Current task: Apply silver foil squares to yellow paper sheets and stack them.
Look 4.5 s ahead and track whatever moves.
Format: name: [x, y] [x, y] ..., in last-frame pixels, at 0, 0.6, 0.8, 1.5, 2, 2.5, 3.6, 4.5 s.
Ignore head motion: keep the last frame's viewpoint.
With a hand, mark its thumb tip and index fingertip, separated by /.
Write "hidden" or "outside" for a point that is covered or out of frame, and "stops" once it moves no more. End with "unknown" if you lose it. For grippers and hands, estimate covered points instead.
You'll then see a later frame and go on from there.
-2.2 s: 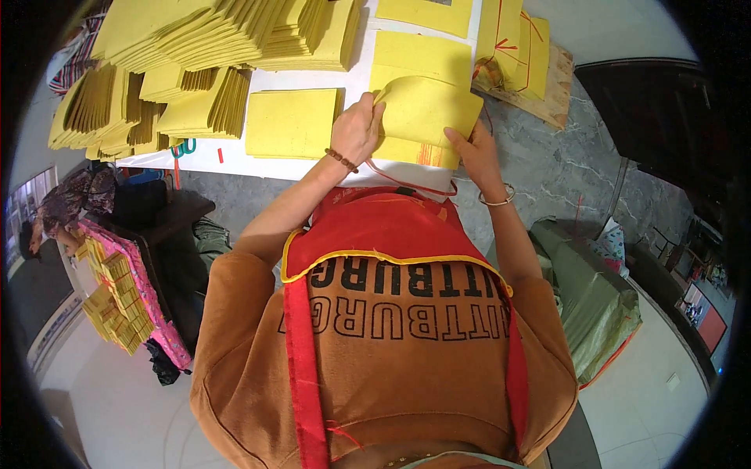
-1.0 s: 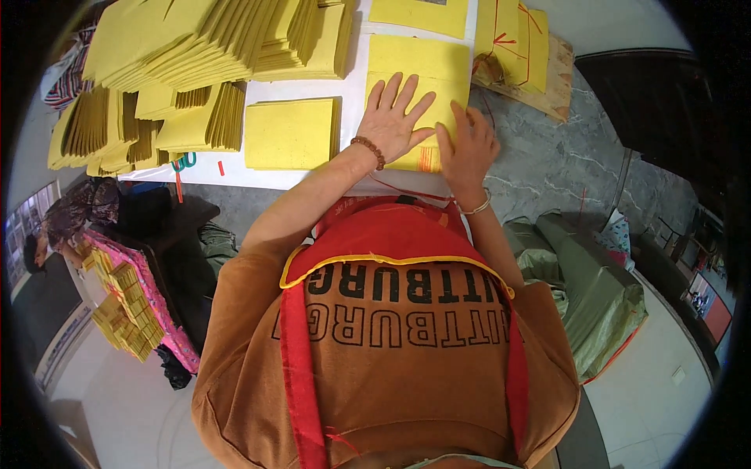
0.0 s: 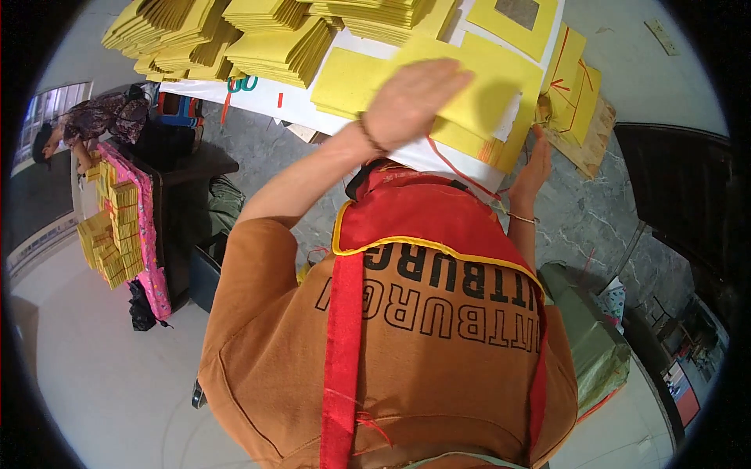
yellow paper sheets with silver foil: [444, 80] [366, 87] [367, 88] [364, 82] stops
yellow paper sheets with silver foil: [502, 100] [502, 100] [502, 100] [502, 100] [494, 104] [493, 102] [495, 133] [490, 103]
left hand: [438, 104]/[469, 76] [357, 106]/[384, 86] [355, 113]/[385, 92] [441, 135]/[459, 119] [465, 134]/[464, 131] [463, 124]/[458, 125] [450, 122]/[456, 116] [467, 103]/[468, 75]
right hand: [542, 140]/[536, 125] [518, 138]/[523, 127] [519, 140]/[523, 128] [501, 141]/[508, 126] [507, 138]/[501, 133] [532, 136]/[512, 124] [496, 166]/[498, 149] [506, 131]/[521, 118]

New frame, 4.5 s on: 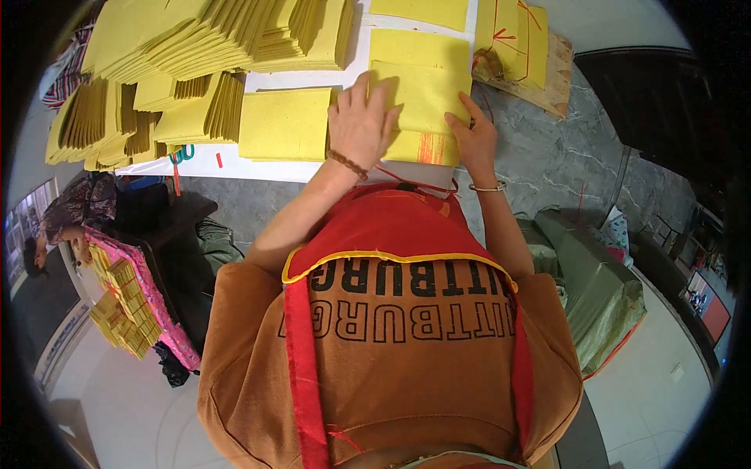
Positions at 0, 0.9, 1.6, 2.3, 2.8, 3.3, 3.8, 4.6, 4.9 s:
yellow paper sheets with silver foil: [418, 100] [415, 100] [293, 120] [290, 125] [284, 124] stops
yellow paper sheets with silver foil: [420, 49] [420, 49] [420, 49] [420, 49] [417, 92] [415, 93] [415, 92] [427, 122] [436, 129]
left hand: [393, 108]/[385, 78] [417, 129]/[431, 102] [277, 142]/[296, 116] [301, 150]/[307, 103] [413, 156]/[421, 138] [414, 140]/[412, 135] [412, 134]/[411, 133] [383, 120]/[398, 112] [397, 136]/[393, 123]
right hand: [448, 117]/[461, 97] [438, 139]/[443, 113] [485, 119]/[481, 106] [456, 127]/[459, 112] [455, 125]/[450, 117] [469, 118]/[452, 115] [466, 120]/[453, 116] [459, 142]/[466, 125] [453, 155]/[454, 138]

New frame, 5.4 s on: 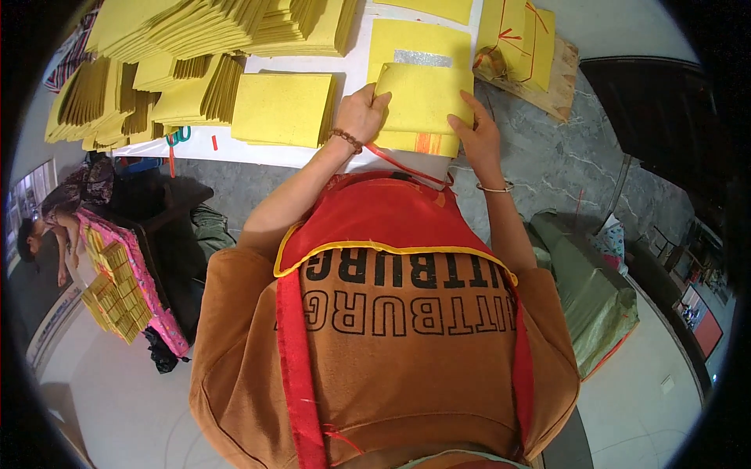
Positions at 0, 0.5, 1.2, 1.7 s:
left hand: [388, 94]/[375, 102] [398, 107]/[384, 70] [431, 119]/[437, 86] [427, 115]/[436, 89]
right hand: [452, 118]/[461, 95] [450, 119]/[462, 97] [418, 148]/[436, 114] [516, 116]/[510, 106]

